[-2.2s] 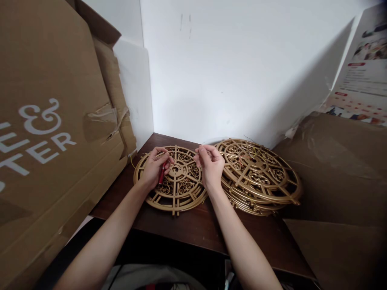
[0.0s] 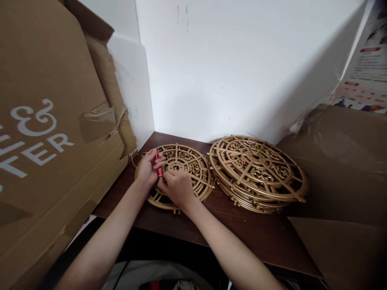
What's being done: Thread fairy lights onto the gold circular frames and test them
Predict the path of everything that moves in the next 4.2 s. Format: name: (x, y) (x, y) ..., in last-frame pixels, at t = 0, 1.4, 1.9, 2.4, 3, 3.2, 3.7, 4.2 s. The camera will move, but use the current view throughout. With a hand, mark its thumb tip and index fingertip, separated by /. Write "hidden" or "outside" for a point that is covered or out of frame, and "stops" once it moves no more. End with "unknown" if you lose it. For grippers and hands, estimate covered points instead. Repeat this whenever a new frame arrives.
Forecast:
red batteries held end to end: (158, 165) (157, 164) (157, 164) (157, 165) (155, 163) (156, 164) (160, 169) (161, 173)
thin fairy light wire: (161, 179) (159, 176) (159, 177) (160, 177) (164, 169) (182, 157) (180, 159) (180, 154)
left hand: (159, 150)/(154, 153) (154, 151)/(153, 153) (155, 151)/(153, 154) (156, 151)/(153, 154) (154, 148)/(150, 152) (156, 146)/(153, 150) (166, 152)/(163, 150) (170, 154)/(166, 152)
right hand: (162, 177)/(165, 183) (160, 177)/(162, 183) (159, 177)/(163, 184) (159, 177)/(163, 183) (165, 169)/(166, 172) (181, 157)/(179, 160) (183, 156)/(179, 161) (188, 154)/(182, 156)

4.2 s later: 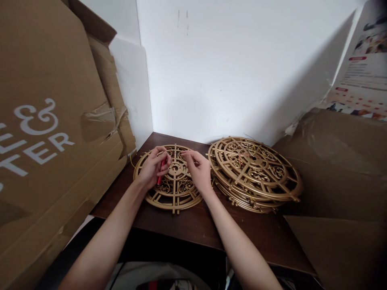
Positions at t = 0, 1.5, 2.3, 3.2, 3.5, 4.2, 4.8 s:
left hand: (170, 154)/(165, 152) (178, 159)/(173, 156) (177, 157)/(173, 159) (178, 157)/(174, 159) (172, 154)/(171, 153) (180, 159)/(177, 157) (181, 162)/(179, 156)
right hand: (187, 154)/(181, 156) (186, 155)/(184, 160) (183, 158)/(180, 161) stops

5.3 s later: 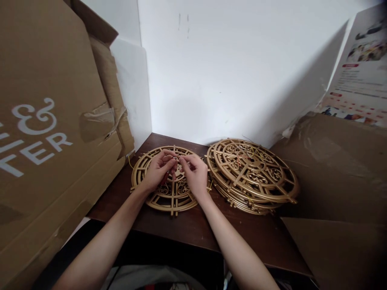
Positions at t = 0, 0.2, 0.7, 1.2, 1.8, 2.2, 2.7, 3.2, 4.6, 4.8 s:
red batteries held end to end: (166, 178) (165, 173) (161, 167) (157, 162) (157, 164) stops
thin fairy light wire: (178, 158) (181, 155) (174, 158) (164, 168) (161, 174) stops
left hand: (178, 161)/(176, 157) (174, 156)/(171, 154) (164, 151)/(161, 149) (156, 149)/(155, 152) stops
right hand: (182, 159)/(178, 159) (187, 157)/(181, 155) (178, 162)/(173, 159) (165, 173)/(162, 170) (161, 176)/(164, 179) (161, 176)/(164, 179) (159, 179)/(161, 181) (160, 177)/(163, 185) (159, 178)/(160, 186) (159, 179)/(158, 181)

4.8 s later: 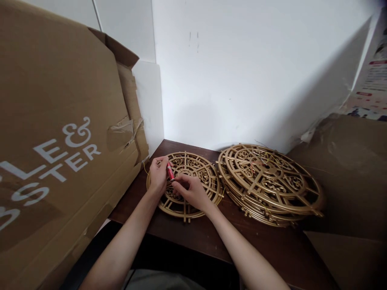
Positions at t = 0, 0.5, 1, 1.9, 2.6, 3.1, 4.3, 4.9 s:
thin fairy light wire: (173, 180) (172, 183) (173, 181) (173, 182) (173, 184) (172, 184) (193, 166) (196, 162)
right hand: (173, 184)/(172, 186) (170, 188)/(170, 188) (173, 184)/(172, 189) (172, 184)/(172, 190) (172, 185)/(174, 192) (172, 185)/(176, 192) (199, 163)/(193, 166) (200, 163)/(194, 160)

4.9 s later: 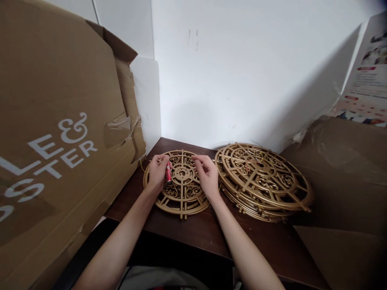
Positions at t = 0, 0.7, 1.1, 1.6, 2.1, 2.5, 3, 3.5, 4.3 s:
thin fairy light wire: (193, 160) (183, 167) (179, 168) (171, 178) stops
right hand: (197, 161)/(191, 158) (185, 166)/(183, 166) (183, 168)/(179, 167) (171, 181)/(170, 182) (172, 180)/(173, 182) (171, 180)/(172, 183) (173, 182)/(174, 188) stops

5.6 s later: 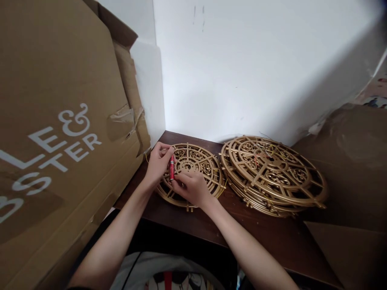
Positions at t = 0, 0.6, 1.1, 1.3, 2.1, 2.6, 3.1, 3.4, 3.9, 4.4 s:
red batteries held end to end: (172, 167) (161, 203) (156, 192) (151, 190) (173, 174) (175, 178) (171, 191) (170, 194) (166, 197) (183, 172)
thin fairy light wire: (173, 180) (163, 220) (177, 191) (191, 186) (180, 189) (180, 191) (175, 204) (172, 208) (169, 212) hidden
left hand: (176, 148)/(171, 150) (163, 176)/(157, 179) (155, 171)/(149, 175) (149, 171)/(143, 174) (170, 159)/(164, 161) (172, 160)/(166, 162) (169, 168)/(161, 169) (169, 169)/(161, 171) (165, 175)/(157, 177) (183, 151)/(176, 157)
right hand: (175, 180)/(177, 187) (165, 219)/(168, 225) (186, 200)/(176, 198) (198, 193)/(191, 188) (181, 191)/(184, 189) (179, 192)/(183, 191) (173, 206)/(174, 200) (171, 209)/(172, 204) (171, 214)/(163, 205) (189, 195)/(183, 186)

